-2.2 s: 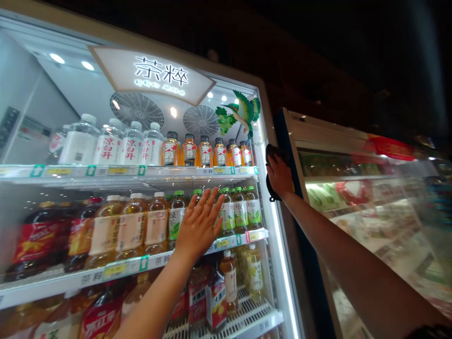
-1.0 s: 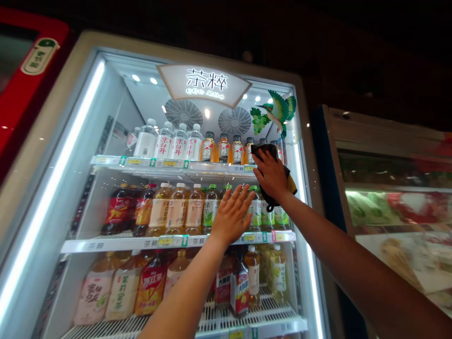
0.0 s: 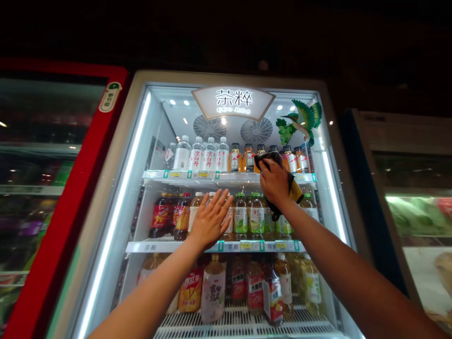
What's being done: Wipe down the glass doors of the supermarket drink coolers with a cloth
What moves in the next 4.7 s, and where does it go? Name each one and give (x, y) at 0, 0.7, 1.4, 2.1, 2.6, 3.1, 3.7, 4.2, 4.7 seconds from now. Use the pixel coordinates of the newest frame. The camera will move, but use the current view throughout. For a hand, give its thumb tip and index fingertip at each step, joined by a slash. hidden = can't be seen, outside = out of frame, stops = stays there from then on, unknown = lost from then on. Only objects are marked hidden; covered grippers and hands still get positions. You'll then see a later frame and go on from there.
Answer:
black and yellow cloth: (277, 179) (267, 188) (252, 174) (230, 187) (218, 190) (203, 184) (188, 191) (179, 190) (162, 191)
left hand: (230, 218)/(235, 197) (216, 220)/(218, 198) (216, 222)/(216, 200) (205, 226)/(209, 205) (162, 227)/(165, 206) (164, 229)/(164, 209) (164, 231)/(164, 209) (158, 237)/(164, 216) (123, 253)/(129, 232)
right hand: (262, 173)/(259, 161) (252, 187)/(242, 178) (239, 168)/(234, 156) (218, 188)/(207, 175) (204, 189)/(199, 177) (188, 179)/(185, 168) (175, 189)/(168, 179) (167, 188)/(158, 179) (147, 188)/(138, 178)

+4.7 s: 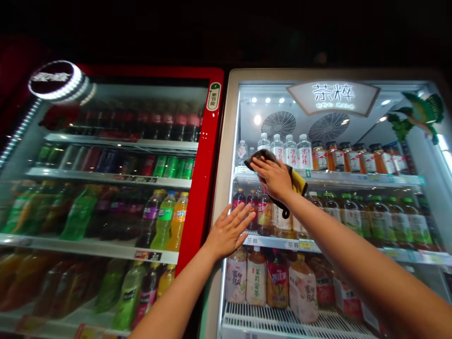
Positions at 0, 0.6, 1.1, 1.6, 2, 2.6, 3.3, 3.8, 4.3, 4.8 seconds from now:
black and yellow cloth: (277, 178) (263, 179) (247, 173) (251, 163) (255, 165) (291, 170) (281, 193) (296, 196) (304, 189) (322, 186)
left hand: (248, 234)/(255, 215) (248, 236)/(255, 217) (248, 237)/(255, 218) (247, 237)/(255, 218) (246, 238)/(255, 219) (246, 236)/(256, 217) (246, 234)/(257, 217) (246, 234)/(257, 216) (260, 230)/(270, 210) (303, 229)/(310, 209)
right hand: (261, 175)/(250, 165) (247, 180)/(234, 175) (230, 176)/(218, 173) (234, 169)/(223, 164) (239, 173)/(229, 166) (269, 168)/(263, 155) (265, 189)/(254, 177) (284, 195)/(271, 182) (292, 190)/(280, 176) (313, 186)/(295, 176)

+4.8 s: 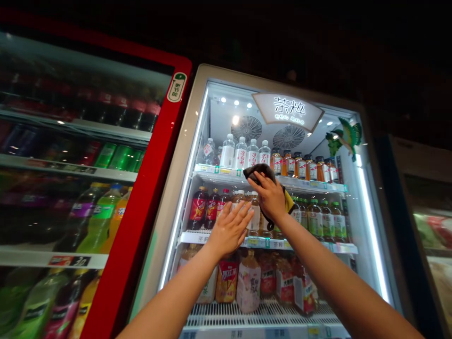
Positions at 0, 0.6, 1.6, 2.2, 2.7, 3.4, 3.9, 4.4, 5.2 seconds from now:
black and yellow cloth: (270, 191) (306, 198) (324, 198) (327, 206) (330, 206) (350, 202) (346, 195) (358, 197) (382, 213)
left hand: (248, 230)/(256, 212) (276, 231)/(276, 209) (278, 232)/(281, 210) (278, 229)/(284, 209) (313, 232)/(317, 211) (318, 229)/(326, 211) (320, 229)/(330, 211) stops
right hand: (262, 191)/(249, 181) (298, 197)/(289, 181) (315, 197)/(307, 179) (317, 205)/(307, 188) (322, 205)/(311, 189) (343, 200)/(334, 182) (339, 195)/(330, 177) (350, 194)/(342, 179) (370, 204)/(367, 191)

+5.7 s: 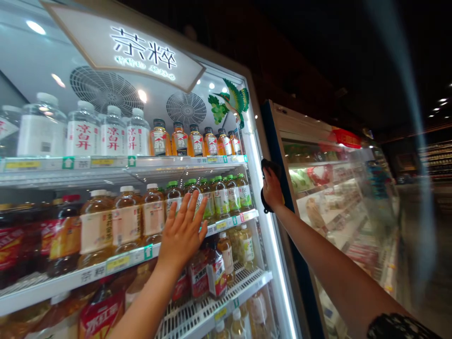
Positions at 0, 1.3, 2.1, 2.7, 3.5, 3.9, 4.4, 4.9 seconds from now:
black and yellow cloth: (271, 185) (273, 194) (252, 199) (242, 207) (243, 196) (236, 212) (222, 216) (211, 225)
left hand: (207, 222)/(208, 199) (206, 222)/(207, 200) (205, 223)/(207, 200) (207, 223)/(207, 201) (206, 224)/(204, 201) (206, 225)/(204, 201) (153, 264)/(155, 233) (111, 289)/(116, 253)
right hand: (265, 180)/(263, 169) (265, 189)/(261, 177) (243, 196)/(235, 183) (235, 206)/(225, 192) (235, 196)/(226, 180) (229, 213)/(214, 200) (215, 221)/(198, 207) (204, 228)/(186, 213)

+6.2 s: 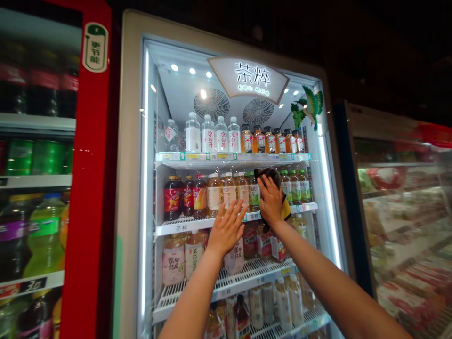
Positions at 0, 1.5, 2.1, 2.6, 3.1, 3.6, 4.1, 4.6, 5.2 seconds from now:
black and yellow cloth: (272, 195) (243, 193) (223, 194) (218, 197) (204, 199) (192, 197) (185, 199) (175, 200) (159, 215)
left hand: (244, 225)/(248, 206) (206, 244)/(214, 227) (206, 247)/(214, 228) (176, 255)/(181, 232) (157, 262)/(165, 241) (158, 264)/(164, 243) (156, 266)/(163, 244) (155, 267)/(162, 244) (156, 269)/(164, 248)
right hand: (265, 195)/(258, 178) (230, 192)/(225, 176) (211, 195)/(200, 182) (205, 197)/(194, 182) (189, 200)/(179, 184) (177, 196)/(166, 179) (165, 196)/(162, 189) (156, 201)/(141, 197) (134, 229)/(116, 228)

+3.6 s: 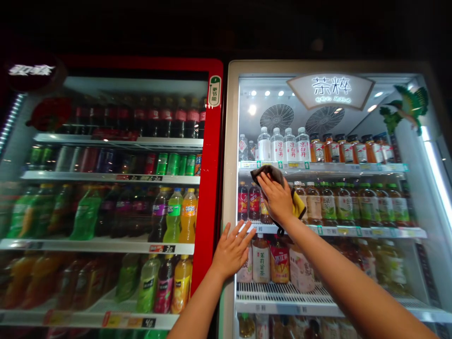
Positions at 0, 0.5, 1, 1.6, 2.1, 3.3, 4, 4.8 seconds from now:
black and yellow cloth: (278, 194) (273, 195) (264, 195) (252, 206) (254, 208) (282, 212) (301, 210) (339, 228)
left hand: (249, 247)/(256, 230) (249, 248)/(255, 231) (247, 249)/(254, 231) (248, 251)/(253, 235) (248, 255)/(256, 238) (247, 250)/(255, 234) (263, 245)/(273, 229) (298, 242)/(307, 225)
right hand: (264, 192)/(257, 177) (256, 191)/(252, 185) (249, 194)/(238, 190) (234, 214)/(223, 211) (239, 222)/(229, 222) (267, 212)/(255, 201) (287, 209)/(273, 199) (324, 225)/(310, 212)

